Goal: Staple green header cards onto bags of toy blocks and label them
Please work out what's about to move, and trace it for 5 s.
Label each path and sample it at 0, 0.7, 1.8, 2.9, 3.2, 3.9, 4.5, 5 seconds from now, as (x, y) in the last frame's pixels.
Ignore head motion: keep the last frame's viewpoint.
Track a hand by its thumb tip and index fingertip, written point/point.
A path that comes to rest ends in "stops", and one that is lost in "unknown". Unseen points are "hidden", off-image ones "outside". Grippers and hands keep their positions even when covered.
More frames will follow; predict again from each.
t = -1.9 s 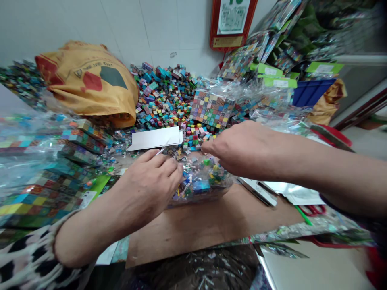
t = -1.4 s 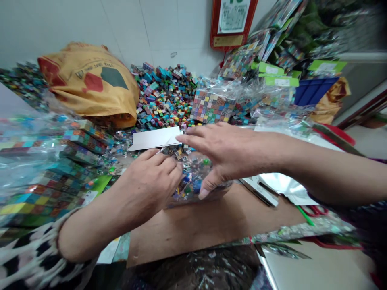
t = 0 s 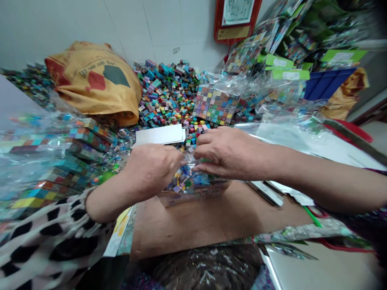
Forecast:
clear bag of toy blocks: (193, 184) (192, 183) (191, 180) (191, 177) (192, 177) (190, 175) (183, 176) (188, 181)
left hand: (180, 159)/(171, 166) (179, 157)/(179, 147) (171, 154)/(171, 133) (163, 162)/(161, 158) (156, 161)/(157, 160) (156, 162)/(153, 164) (153, 162)/(150, 165) (175, 170)/(175, 149)
right hand: (196, 165)/(201, 163) (194, 170)/(187, 152) (183, 162)/(184, 165) (215, 141)/(211, 146) (228, 143)/(218, 135) (205, 164)/(199, 125) (199, 155)/(197, 157) (196, 159)/(196, 164)

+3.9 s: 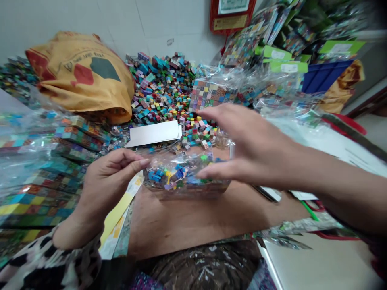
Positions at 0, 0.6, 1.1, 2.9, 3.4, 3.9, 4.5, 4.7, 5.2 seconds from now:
clear bag of toy blocks: (186, 175) (179, 177) (184, 181) (198, 177) (192, 179) (188, 185) (182, 189) (185, 189) (190, 189)
grey metal plier stapler: (268, 193) (268, 193) (268, 193) (260, 172) (260, 167) (263, 141) (222, 153) (202, 151) (192, 142)
left hand: (149, 162)/(146, 165) (146, 163)/(142, 166) (171, 170)/(170, 148) (184, 158)/(182, 164) (181, 157)/(185, 162) (175, 161)/(182, 165) (176, 162)/(177, 167) (176, 160)/(180, 166) (174, 161)/(181, 164)
right hand: (202, 164)/(194, 121) (195, 153)/(193, 156) (193, 158)/(193, 163) (247, 166)/(250, 157) unknown

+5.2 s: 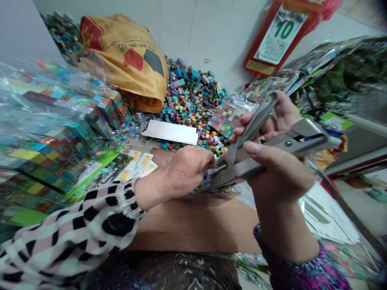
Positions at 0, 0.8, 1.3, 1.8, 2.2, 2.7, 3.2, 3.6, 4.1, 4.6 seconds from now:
clear bag of toy blocks: (212, 192) (221, 186) (200, 183) (205, 181) (209, 182) (208, 181) (209, 181) (210, 182) (187, 184) (192, 186)
grey metal plier stapler: (266, 153) (261, 144) (271, 156) (306, 185) (240, 194) (261, 216) stops
left hand: (204, 162)/(209, 167) (204, 166)/(212, 156) (191, 170)/(196, 154) (183, 172)/(180, 150) (184, 161)/(183, 160) (185, 154)/(183, 156) (189, 162)/(182, 159) (186, 158)/(186, 157) (178, 149)/(189, 149) (174, 148)/(189, 147)
right hand: (245, 148)/(270, 95) (242, 126)/(263, 92) (270, 137)/(296, 82) (271, 177)/(296, 152) (232, 194)/(241, 178) (247, 176)/(249, 165) (246, 170)/(249, 172) (247, 176)/(258, 167) (197, 167)/(186, 162) (187, 172)/(182, 180)

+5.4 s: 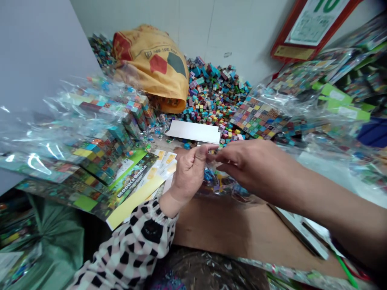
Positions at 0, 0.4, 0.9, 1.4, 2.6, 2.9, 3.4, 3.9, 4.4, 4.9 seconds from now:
clear bag of toy blocks: (223, 184) (233, 182) (231, 181) (228, 181) (233, 180) (231, 185) (234, 196) (233, 191) stops
green header card with white back: (193, 132) (193, 132) (193, 132) (193, 132) (193, 132) (193, 132) (194, 133) (198, 137) (198, 134) (207, 128)
left hand: (205, 146)/(217, 148) (215, 153)/(214, 144) (221, 163)/(218, 159) (220, 159)/(219, 160) (181, 149)/(193, 151) (180, 157)/(184, 164) (184, 169)/(184, 173) (191, 171)/(186, 170) stops
right hand: (222, 165)/(217, 170) (243, 153)/(240, 156) (284, 174)/(275, 173) (271, 178)/(270, 187) (327, 124)/(312, 125) (234, 134)/(235, 137) (213, 130)/(216, 130) (216, 131)/(219, 131) (212, 129)/(221, 132) (225, 118)/(231, 127)

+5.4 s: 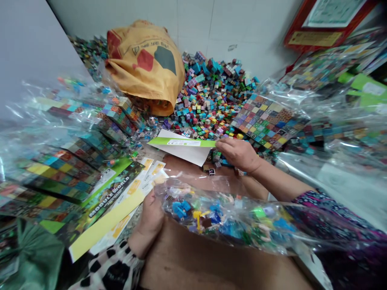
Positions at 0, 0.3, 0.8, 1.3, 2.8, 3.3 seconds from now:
green header card with white back: (183, 143) (203, 135) (194, 157) hidden hidden hidden
left hand: (176, 189)/(171, 188) (166, 185)/(168, 188) (65, 230)/(103, 213) unknown
right hand: (220, 147)/(215, 148) (242, 134)/(237, 137) unknown

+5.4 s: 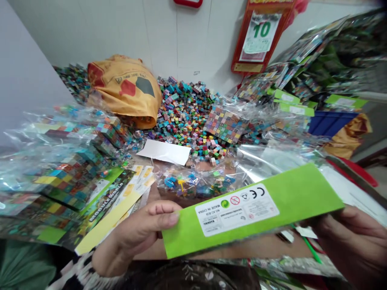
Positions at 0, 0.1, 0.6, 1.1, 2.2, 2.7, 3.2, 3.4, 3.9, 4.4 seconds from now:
green header card with white back: (251, 209) (244, 213) (210, 231) (204, 231) (201, 248) (203, 264) (217, 200) (200, 153) (201, 174) (201, 172)
left hand: (184, 217)/(187, 222) (181, 216)/(182, 221) (176, 237)/(182, 245) (177, 240)/(179, 242) (169, 234)/(166, 221) (166, 283)/(170, 250) (131, 218)/(147, 189) (145, 138)/(149, 132) unknown

